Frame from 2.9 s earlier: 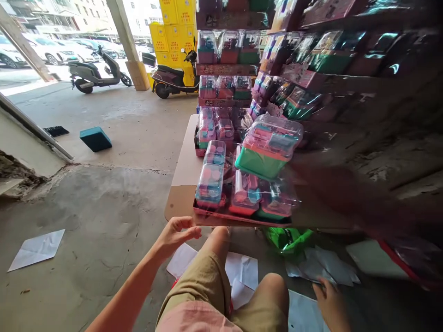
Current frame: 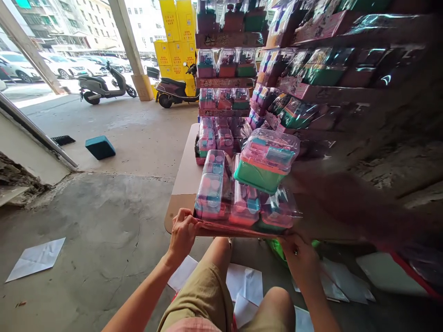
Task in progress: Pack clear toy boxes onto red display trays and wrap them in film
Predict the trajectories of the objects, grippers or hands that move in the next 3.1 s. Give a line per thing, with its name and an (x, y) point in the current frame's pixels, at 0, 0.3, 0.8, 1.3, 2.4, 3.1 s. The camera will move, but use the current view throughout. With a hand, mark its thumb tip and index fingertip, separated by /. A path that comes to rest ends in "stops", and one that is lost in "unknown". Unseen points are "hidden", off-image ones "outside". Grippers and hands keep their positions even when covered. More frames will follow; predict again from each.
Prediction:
right hand: (280, 236)/(282, 244) (280, 236)/(281, 244) (278, 235)/(283, 246) (282, 235)/(287, 239) (224, 247)/(218, 232) (262, 228)/(277, 223)

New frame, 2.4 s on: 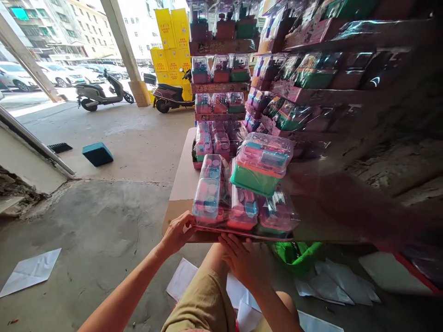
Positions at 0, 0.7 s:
right hand: (224, 253)/(216, 237) (261, 232)/(276, 226)

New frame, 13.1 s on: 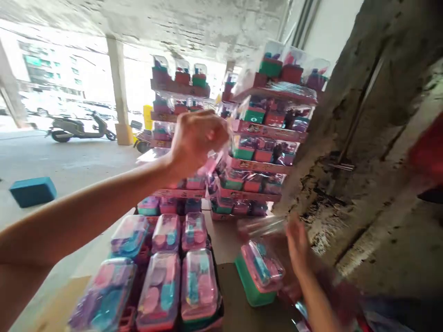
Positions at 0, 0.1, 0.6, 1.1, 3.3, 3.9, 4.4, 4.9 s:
clear plastic film bag: (232, 175) (231, 189) outside outside outside outside outside (32, 178)
left hand: (222, 136)/(222, 147) (223, 164)/(221, 179) outside outside outside outside outside (51, 117)/(54, 114)
right hand: (286, 221)/(285, 214) (282, 236)/(296, 216) outside outside outside outside/(17, 242) outside outside

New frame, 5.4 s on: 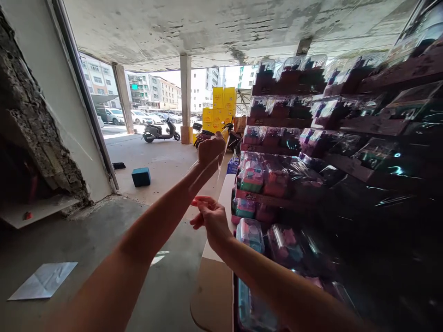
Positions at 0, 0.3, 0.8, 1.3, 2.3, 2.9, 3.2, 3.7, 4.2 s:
clear plastic film bag: (206, 189) (223, 205) (245, 198) (313, 272) (320, 321) (318, 320) (312, 322) (308, 320) (302, 312)
left hand: (219, 137)/(216, 139) (217, 139)/(222, 143) (220, 139)/(228, 147) (287, 257)/(303, 264) outside outside (238, 316)/(241, 319) outside outside
right hand: (196, 199)/(196, 200) (241, 191)/(247, 191) (282, 178)/(275, 179) (359, 237)/(341, 242) unknown

